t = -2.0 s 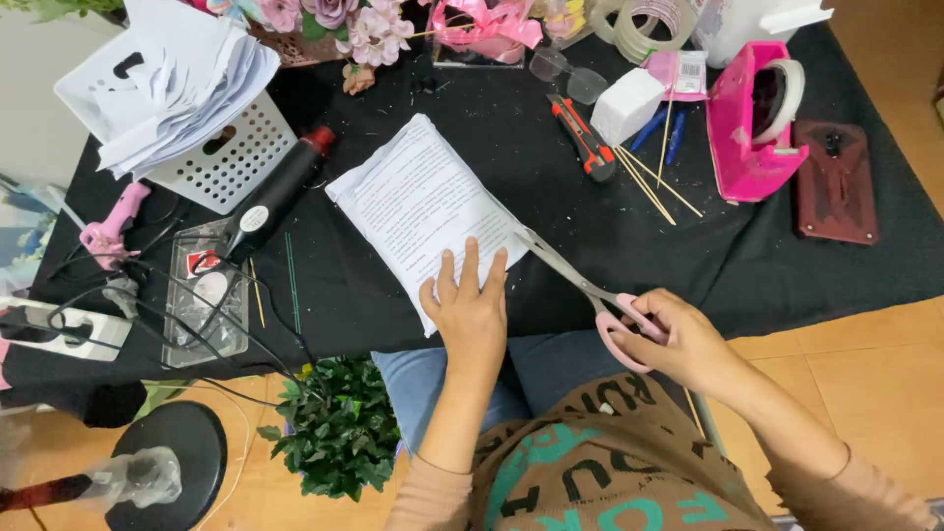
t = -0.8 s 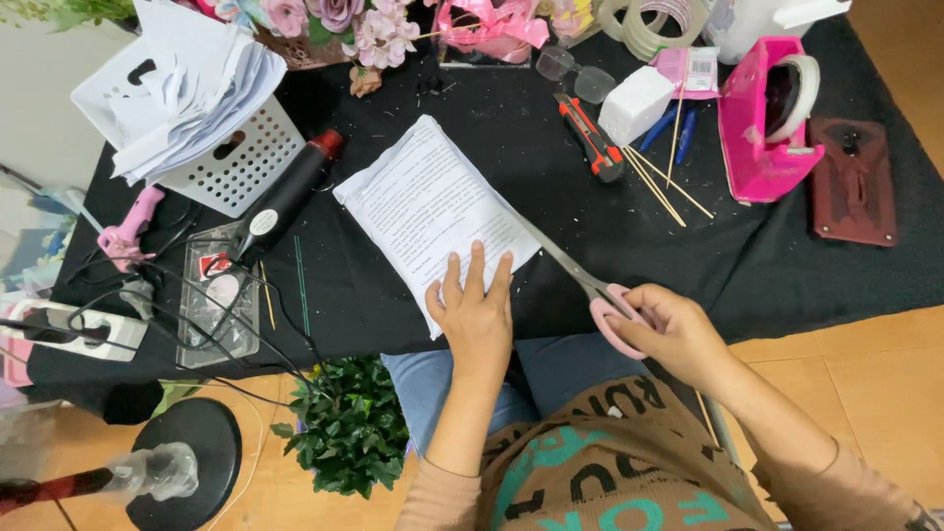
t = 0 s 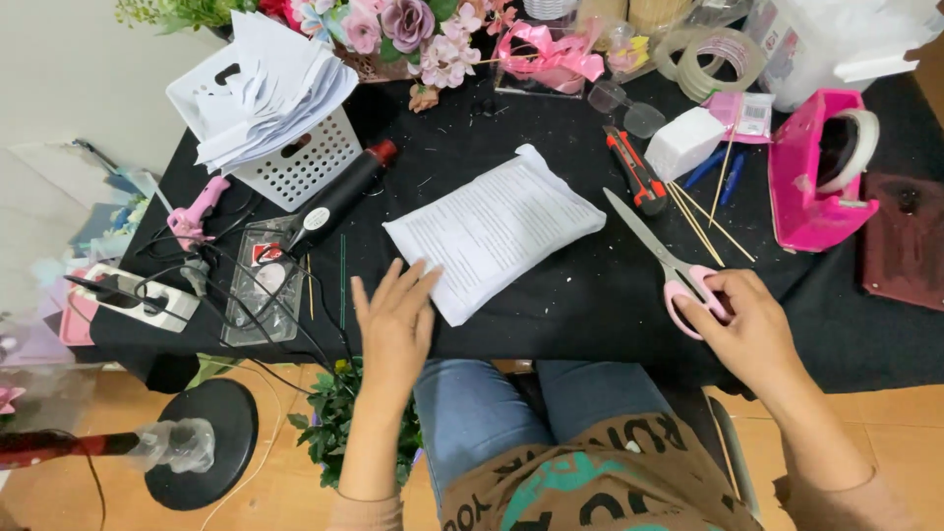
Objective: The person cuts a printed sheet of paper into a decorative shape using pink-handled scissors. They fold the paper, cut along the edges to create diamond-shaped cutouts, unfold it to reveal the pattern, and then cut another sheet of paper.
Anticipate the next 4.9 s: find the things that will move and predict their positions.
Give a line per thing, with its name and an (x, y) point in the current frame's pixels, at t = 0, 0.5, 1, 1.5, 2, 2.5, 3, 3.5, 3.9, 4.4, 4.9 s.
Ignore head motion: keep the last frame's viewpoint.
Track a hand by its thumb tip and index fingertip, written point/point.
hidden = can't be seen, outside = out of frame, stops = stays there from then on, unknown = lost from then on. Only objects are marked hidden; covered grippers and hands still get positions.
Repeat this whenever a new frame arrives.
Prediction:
pink-handled scissors: (671, 265) (662, 248) (655, 254) stops
folded printed sheet of paper: (494, 232) (497, 245) (489, 262) (485, 264) (489, 266) (489, 265) (489, 266) (495, 269) (493, 263) (500, 261) (515, 271)
left hand: (423, 303)/(439, 271) (450, 323)/(451, 315) (422, 322)/(398, 310) (417, 325)/(388, 292) (420, 326)/(409, 294) (417, 331)/(406, 298) (415, 331)/(401, 314) (420, 337)/(401, 307) (416, 331)/(406, 309) (429, 331)/(417, 314) (456, 349)/(449, 350)
right hand: (682, 301)/(699, 295) (673, 284)/(699, 270) (567, 298)/(571, 256) (536, 306)/(527, 258) (555, 293)/(551, 254) (556, 292)/(550, 254) (557, 291)/(551, 253) (558, 290)/(552, 253) (564, 284)/(558, 250) (577, 273)/(570, 245) (588, 274)/(577, 254)

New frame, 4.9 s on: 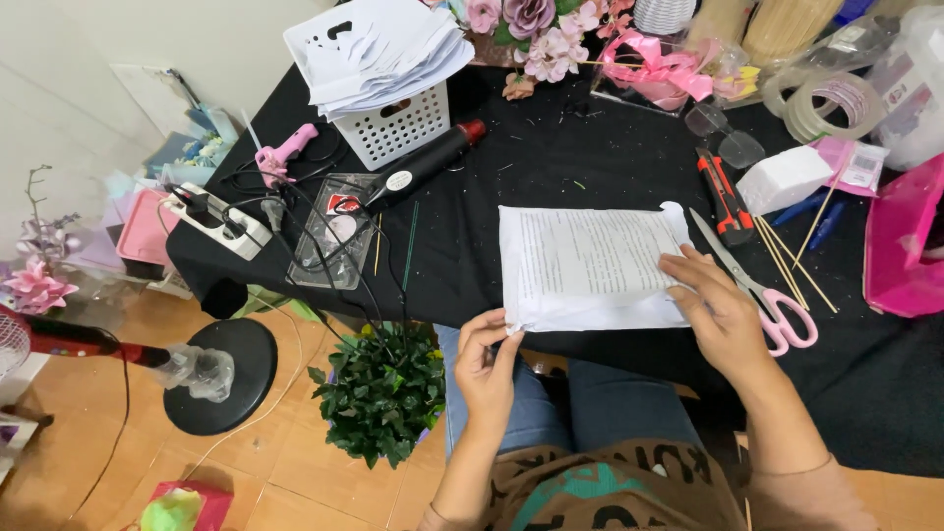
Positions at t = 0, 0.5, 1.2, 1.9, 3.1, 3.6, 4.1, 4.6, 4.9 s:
folded printed sheet of paper: (596, 268) (596, 269) (594, 226) (612, 247) (619, 245) (605, 250) (602, 249) (562, 251) (610, 220)
left hand: (519, 332)/(512, 332) (528, 337)/(523, 342) (617, 344)/(524, 255) (583, 300)/(573, 281) (556, 306)/(571, 288) (568, 303)/(569, 278) (524, 274)/(535, 266) (446, 243)/(454, 247) (489, 288)/(482, 257)
right hand: (670, 286)/(662, 264) (638, 300)/(627, 258) (658, 259)/(666, 217) (639, 260)/(624, 277) (647, 282)/(633, 261) (633, 279)/(634, 248) (625, 285)/(635, 243) (628, 290)/(641, 241) (669, 288)/(708, 224)

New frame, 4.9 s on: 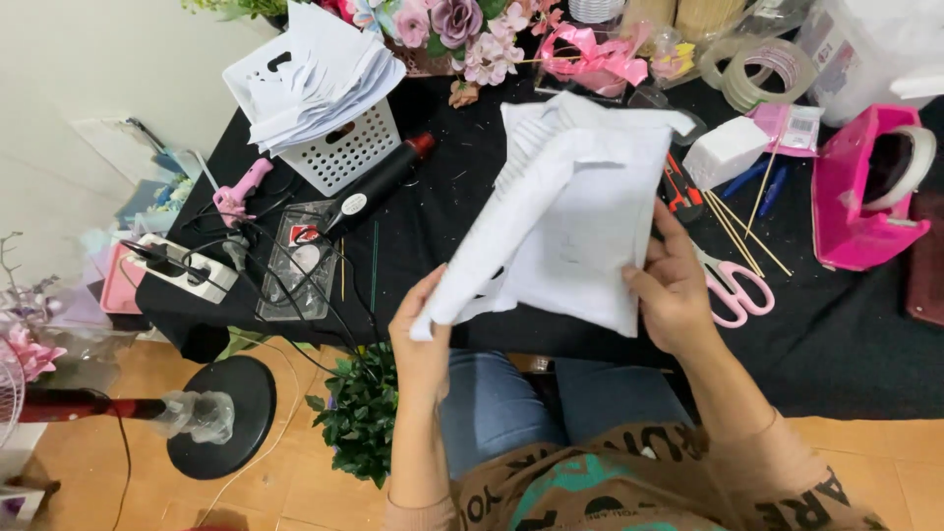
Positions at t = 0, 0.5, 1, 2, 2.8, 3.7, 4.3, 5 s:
pink-handled scissors: (708, 265) (708, 265) (708, 265) (708, 265) (704, 262) (720, 266) (643, 247) (631, 247)
folded printed sheet of paper: (561, 214) (579, 254) (576, 250) (620, 253) (586, 272) (537, 231) (543, 239) (545, 244)
left hand: (451, 297)/(441, 267) (553, 285)/(523, 228) (490, 273)/(497, 230) (489, 276)/(450, 234) (507, 313)/(477, 271) (478, 260)/(427, 211) (491, 276)/(437, 232) (492, 275)/(438, 235)
right hand: (629, 272)/(657, 204) (627, 324)/(659, 264) (653, 286)/(686, 239) (632, 329)/(605, 330) (715, 293)/(725, 265) (739, 311)/(754, 293) (654, 283)/(674, 262) (643, 292)/(659, 264)

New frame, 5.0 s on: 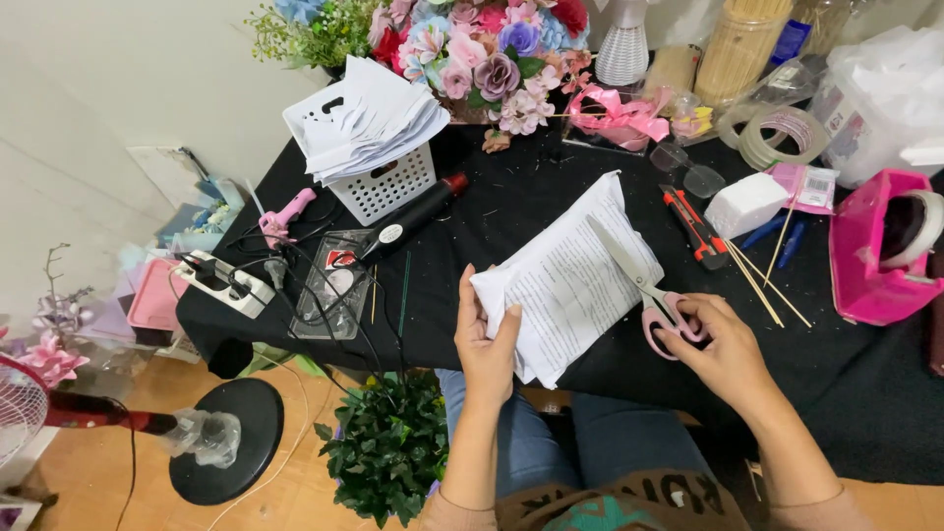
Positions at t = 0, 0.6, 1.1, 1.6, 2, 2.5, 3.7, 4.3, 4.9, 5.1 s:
pink-handled scissors: (649, 292) (645, 295) (642, 296) (649, 287) (679, 281) (654, 290) (596, 327) (578, 312) (592, 302) (598, 302)
folded printed sheet of paper: (568, 283) (571, 290) (569, 291) (573, 291) (581, 284) (585, 283) (588, 284) stops
left hand: (516, 309)/(468, 269) (516, 309)/(467, 275) (506, 305)/(460, 276) (507, 304)/(465, 273) (512, 288)/(480, 261) (516, 285)/(495, 254) (506, 288)/(500, 254) (509, 291)/(503, 254) (512, 295)/(509, 261) (513, 293)/(514, 258)
right hand: (660, 335)/(676, 309) (662, 339)/(672, 312) (663, 339)/(671, 311) (668, 341)/(686, 306) (683, 328)/(703, 303) (666, 346)/(689, 314) (617, 372)/(633, 336) (597, 358)/(624, 327) (621, 343)/(639, 308) (624, 342)/(646, 312)

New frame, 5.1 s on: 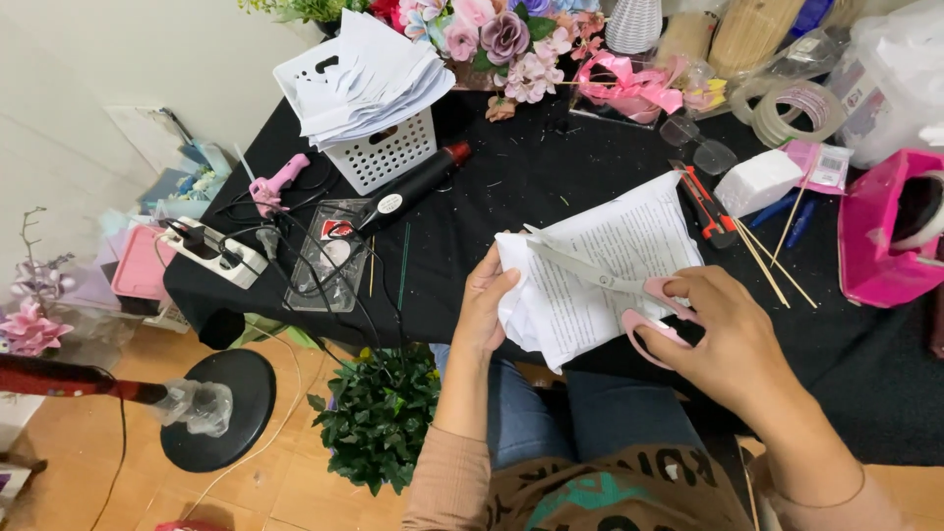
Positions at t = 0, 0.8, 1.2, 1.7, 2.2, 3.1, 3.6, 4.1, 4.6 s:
pink-handled scissors: (612, 283) (633, 336) (611, 336) (621, 343) (607, 338) (591, 342) (596, 334) (605, 335) (607, 340)
folded printed sheet of paper: (599, 270) (618, 262) stops
left hand: (519, 272)/(520, 235) (523, 260)/(512, 221) (512, 271)/(502, 231) (513, 273)/(501, 230) (513, 277)/(503, 234) (515, 277)/(497, 232) (512, 278)/(502, 235) (515, 269)/(510, 235) (515, 274)/(503, 230)
right hand: (634, 324)/(658, 294) (664, 383)/(674, 354) (638, 380)/(649, 357) (657, 391)/(662, 367) (638, 383)/(649, 362) (611, 392)/(618, 363) (620, 384)/(632, 348) (632, 389)/(642, 354) (637, 388)/(640, 358)

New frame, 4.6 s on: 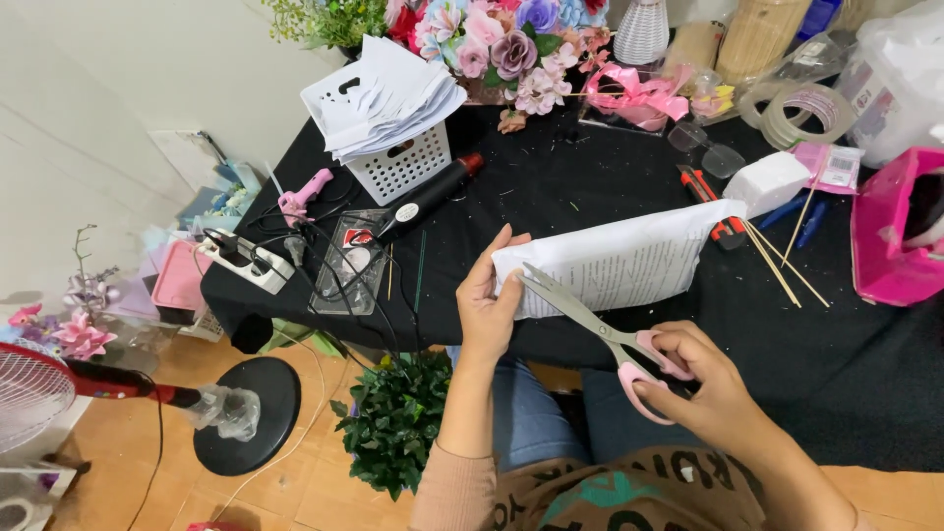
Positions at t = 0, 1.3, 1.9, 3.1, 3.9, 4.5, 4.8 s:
pink-handled scissors: (611, 336) (614, 337) (614, 336) (611, 328) (608, 326) (591, 336) (602, 351)
left hand: (518, 272)/(507, 230) (518, 268)/(510, 231) (517, 267)/(509, 231) (518, 270)/(509, 232) (517, 268)/(509, 229) (521, 276)/(507, 238) (529, 290)/(517, 254)
right hand: (641, 383)/(643, 353) (648, 379)/(635, 349) (647, 376)/(632, 350) (641, 382)/(652, 341) (640, 382)/(646, 351) (615, 391)/(622, 361) (625, 403)/(632, 371)

